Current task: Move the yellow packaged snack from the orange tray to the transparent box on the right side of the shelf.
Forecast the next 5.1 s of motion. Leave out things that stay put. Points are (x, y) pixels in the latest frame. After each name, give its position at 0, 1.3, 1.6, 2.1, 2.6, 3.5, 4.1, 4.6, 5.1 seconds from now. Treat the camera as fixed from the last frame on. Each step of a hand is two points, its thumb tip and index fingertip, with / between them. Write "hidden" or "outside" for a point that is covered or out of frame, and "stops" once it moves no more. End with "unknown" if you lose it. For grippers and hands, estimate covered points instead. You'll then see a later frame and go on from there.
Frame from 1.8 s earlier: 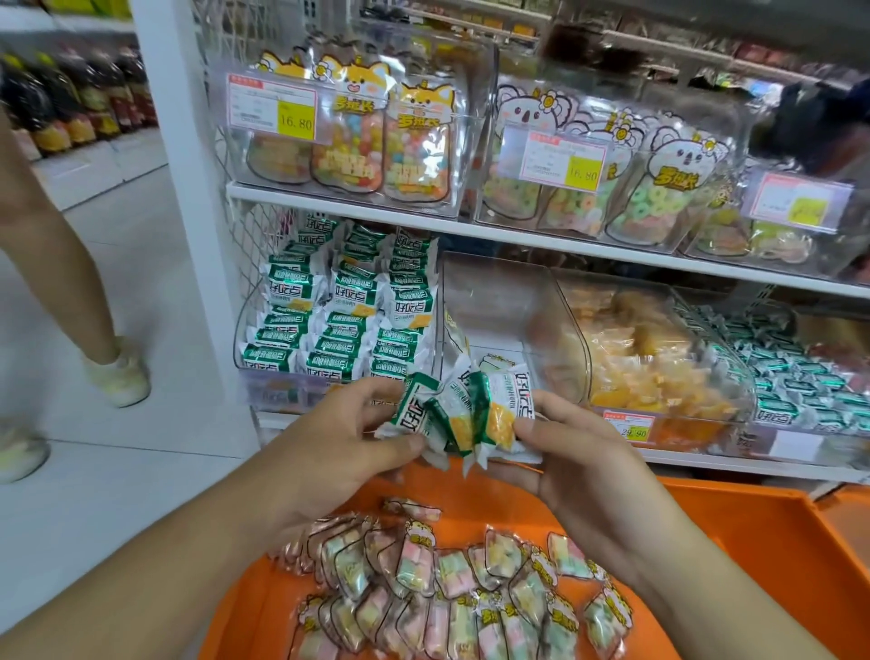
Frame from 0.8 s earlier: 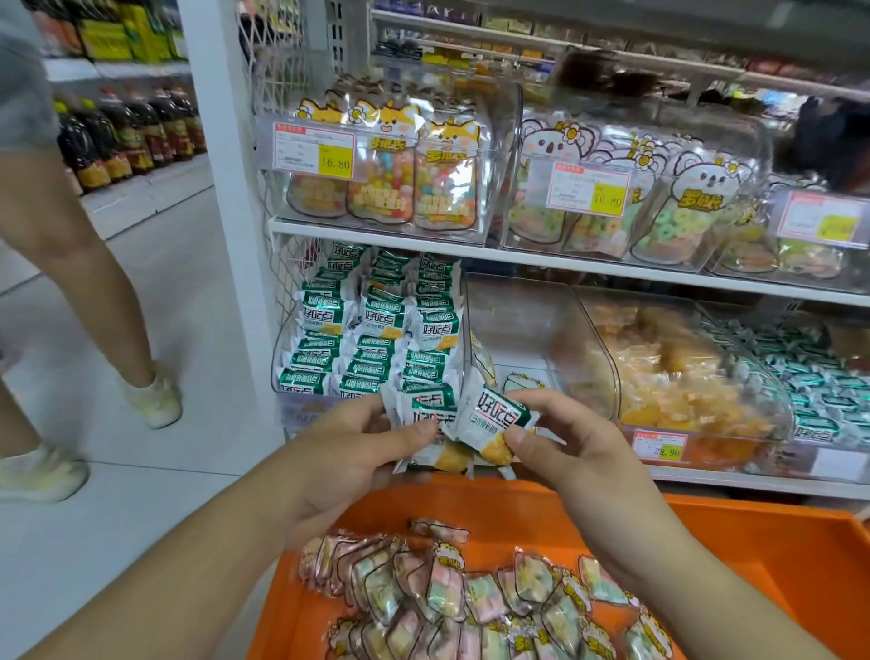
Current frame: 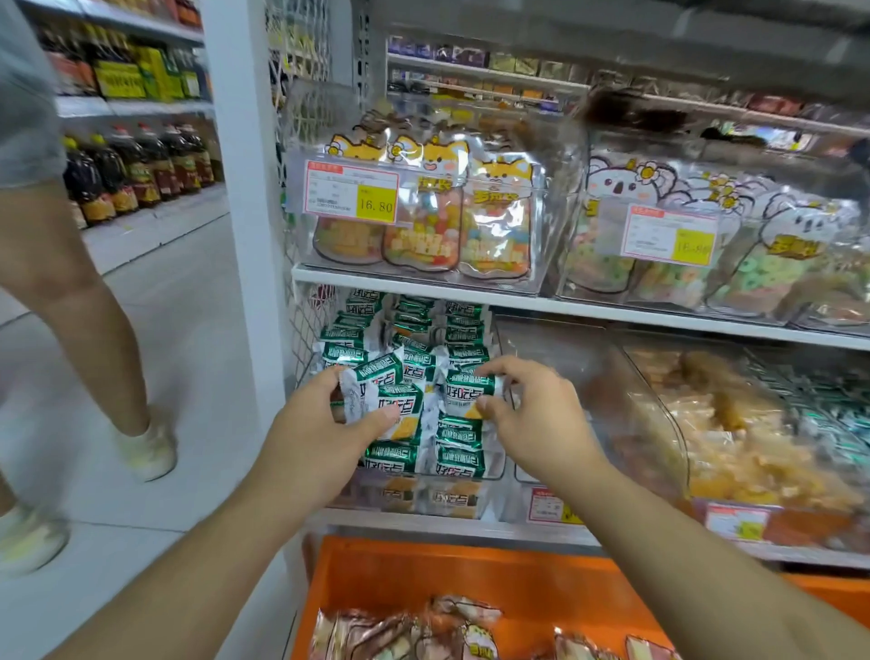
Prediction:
green and white cracker packet: (468, 392) (449, 384) (449, 383) (450, 382) hidden hidden hidden (464, 400) (464, 400)
green and white cracker packet: (394, 411) (405, 383) stops
green and white cracker packet: (370, 380) (347, 382) (350, 384) (358, 392) (359, 401) (337, 377) stops
left hand: (394, 402)/(368, 376) (342, 375)/(335, 363) (343, 378)/(338, 372) (351, 379)/(336, 374) (349, 376)/(347, 373) (350, 432)/(354, 366) (369, 422)/(355, 358) (371, 434)/(365, 363) outside/(623, 628)
right hand: (483, 394)/(476, 368) (407, 388)/(428, 358) (404, 383)/(421, 353) (411, 387)/(446, 344) (376, 399)/(375, 360) (407, 388)/(414, 348) (405, 393)/(417, 365) (446, 421)/(453, 370) outside/(670, 635)

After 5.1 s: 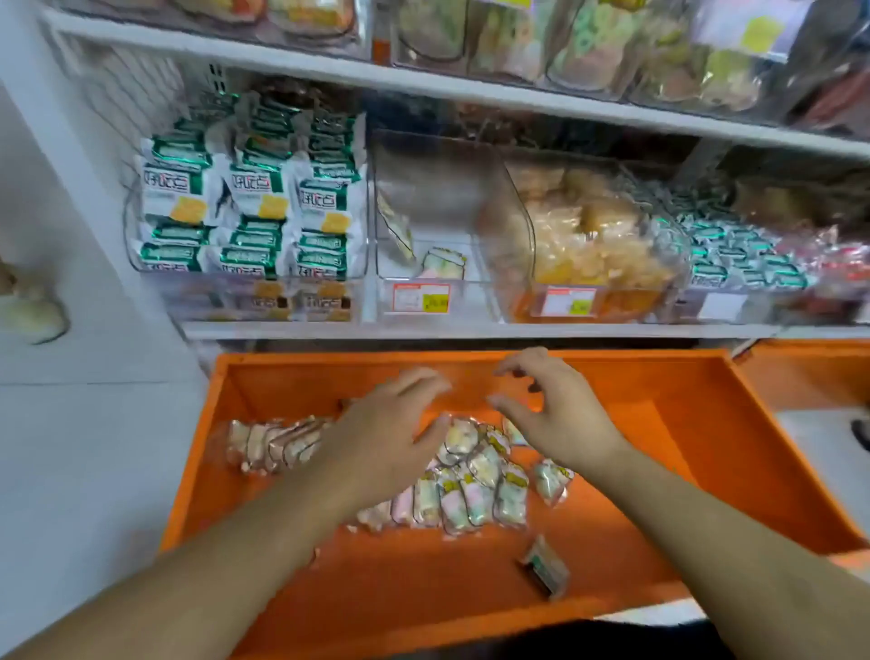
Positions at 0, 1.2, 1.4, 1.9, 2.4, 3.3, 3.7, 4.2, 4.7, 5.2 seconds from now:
green and white cracker packet: (545, 567) (506, 518) (463, 435) (310, 313) (225, 194) (253, 201) stops
pink marshmallow pouch: hidden hidden hidden (376, 448) (376, 448) (376, 448) (376, 448) (376, 448) (385, 443) (357, 430)
pastel marshmallow pouch: hidden (416, 456) (416, 456) (416, 456) (416, 456) (416, 456) (416, 456) (416, 456) (412, 457) (414, 439)
left hand: (451, 409)/(456, 374) (476, 519)/(465, 498) (456, 449)/(445, 429) (327, 329)/(318, 302) (215, 244)/(175, 142) (272, 262)/(268, 196) (352, 337)/(355, 284) (395, 469)/(374, 433) (389, 457)/(371, 450) (350, 444)/(351, 428)
right hand: (492, 400)/(498, 379) (506, 510)/(505, 499) (474, 427)/(481, 422) (345, 343)/(357, 310) (249, 207)/(261, 177) (349, 257)/(333, 206) (418, 351)/(407, 302) (435, 467)/(433, 422) (408, 489)/(408, 438) (417, 442)/(411, 442)

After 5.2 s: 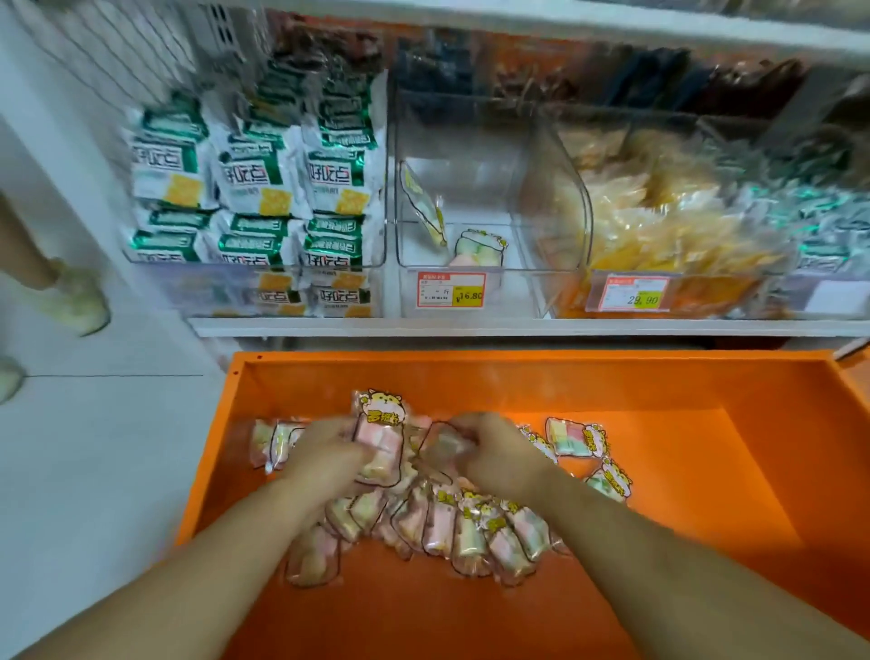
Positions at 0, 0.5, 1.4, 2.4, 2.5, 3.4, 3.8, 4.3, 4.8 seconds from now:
pink marshmallow pouch: (379, 438) (331, 351) (363, 276) (379, 309) (372, 307) (391, 285) (411, 311) (423, 296) (472, 312)
pastel marshmallow pouch: (443, 450) (521, 321) (399, 312) (362, 297) (354, 298) (371, 277) (421, 317) (429, 300) (476, 316)
pastel marshmallow pouch: (423, 204) (423, 204) (423, 204) (423, 204) (423, 204) (546, 175) (503, 268) (433, 299) (481, 314)
left hand: (371, 454)/(372, 435) (332, 359)/(324, 326) (383, 279)/(395, 303) (370, 295)/(361, 280) (361, 297)/(354, 285) (395, 251)/(362, 257) (427, 287)/(415, 272) (442, 253)/(443, 277) (518, 319)/(478, 228)
right hand: (447, 454)/(439, 455) (557, 352)/(531, 312) (457, 350)/(433, 310) (489, 237)/(490, 190) (478, 227)/(479, 178) (570, 206)/(564, 146) (561, 300)/(502, 255) (541, 351)/(434, 304) (492, 323)/(516, 213)

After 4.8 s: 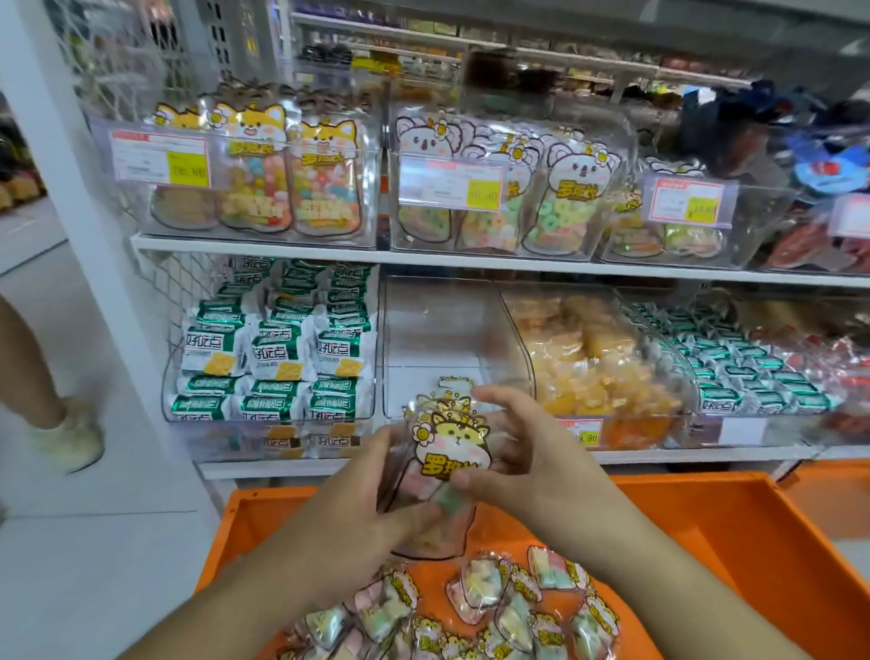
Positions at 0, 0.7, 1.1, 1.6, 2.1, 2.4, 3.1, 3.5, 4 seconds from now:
pink marshmallow pouch: (432, 479) (433, 332) (412, 334) (411, 330) stops
pastel marshmallow pouch: (435, 482) (431, 333) (410, 336) stops
pastel marshmallow pouch: (439, 479) (432, 336) (411, 339) stops
pastel marshmallow pouch: (455, 389) (455, 389) (455, 389) (455, 389) (455, 389) (455, 389) (456, 394) (457, 456) (408, 534)
left hand: (462, 485)/(435, 420) (403, 453)/(407, 374) (371, 465)/(396, 430) (353, 506)/(395, 432) (357, 496)/(394, 435) (360, 508)/(395, 436) (382, 446)/(403, 379) (386, 411)/(412, 396) (414, 540)/(404, 516)
right hand: (451, 479)/(466, 395) (432, 323)/(461, 307) (412, 338)/(424, 311) (417, 356)/(438, 303) (415, 347)/(446, 314) (424, 357)/(448, 319) (443, 393)/(450, 379) (485, 419)/(499, 407) (490, 492)/(480, 435)

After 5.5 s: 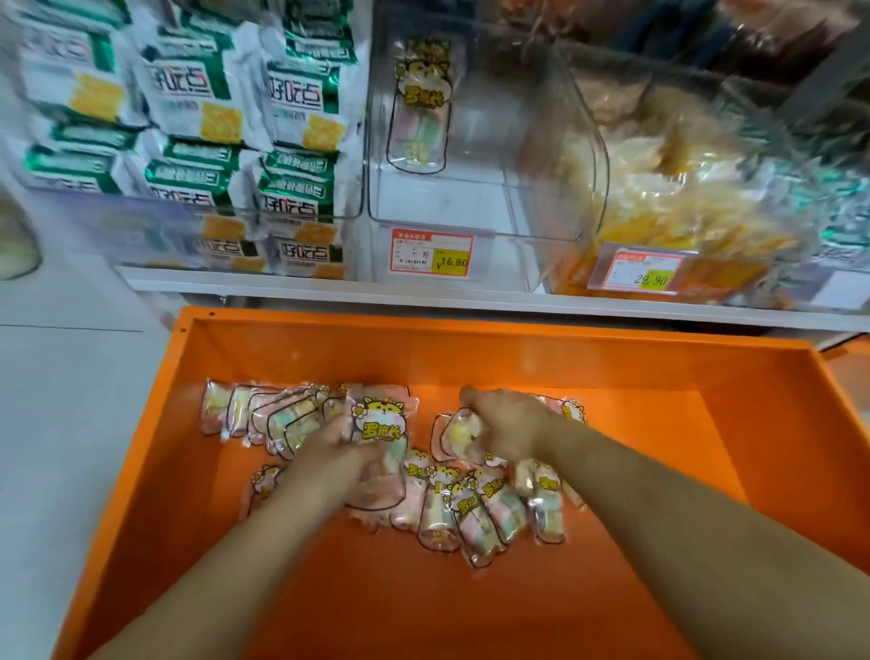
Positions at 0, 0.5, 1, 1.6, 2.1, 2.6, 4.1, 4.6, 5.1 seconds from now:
pastel marshmallow pouch: (377, 449) (354, 473) (379, 399) (367, 357) (363, 348) (413, 401) (500, 148) (494, 145) (491, 137)
yellow marshmallow pouch: (464, 433) (468, 418) (458, 282) (514, 248) (488, 289) (422, 398) (501, 152) (495, 151) (492, 141)
pastel marshmallow pouch: (443, 438) (431, 413) (414, 283) (361, 250) (399, 296) (423, 417) (518, 116) (506, 114) (502, 108)
left hand: (387, 438)/(353, 404) (416, 408)/(397, 355) (401, 308)/(327, 216) (369, 245)/(288, 173) (344, 237)/(361, 237) (475, 465)/(456, 339) (538, 146)/(507, 107) (494, 158)/(498, 122) (484, 190)/(499, 119)
right hand: (475, 446)/(467, 407) (447, 409)/(479, 408) (508, 346)/(549, 291) (601, 254)/(589, 241) (575, 277)/(591, 235) (467, 356)/(471, 290) (519, 90)/(540, 68) (501, 90)/(512, 73) (498, 69)/(511, 55)

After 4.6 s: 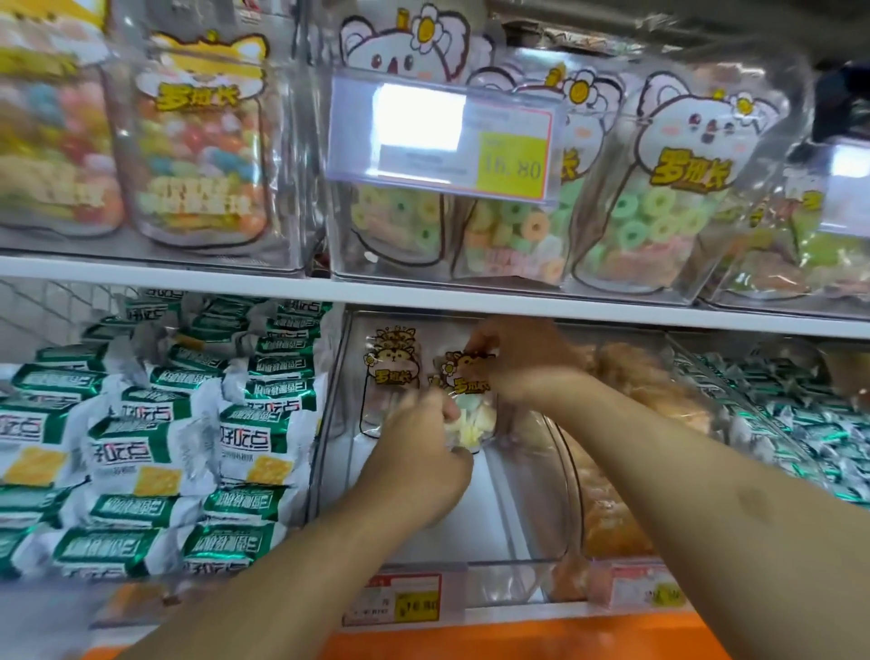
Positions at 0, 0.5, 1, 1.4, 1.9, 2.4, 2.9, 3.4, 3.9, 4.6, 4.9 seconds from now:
pastel marshmallow pouch: (466, 397) (464, 385) (454, 379) stops
yellow marshmallow pouch: (468, 404) (465, 390) (455, 386) stops
pastel marshmallow pouch: (466, 400) (464, 388) (455, 383) (456, 384) hidden hidden hidden hidden hidden hidden hidden
left hand: (458, 446)/(458, 412) (452, 474)/(462, 398) (482, 462)/(464, 399) (476, 464)/(467, 407) outside/(510, 625) outside outside outside outside outside outside
right hand: (461, 373)/(469, 360) (456, 357)/(467, 342) (476, 377)/(465, 328) (469, 377)/(473, 331) (604, 613)/(589, 607) outside outside outside outside outside outside

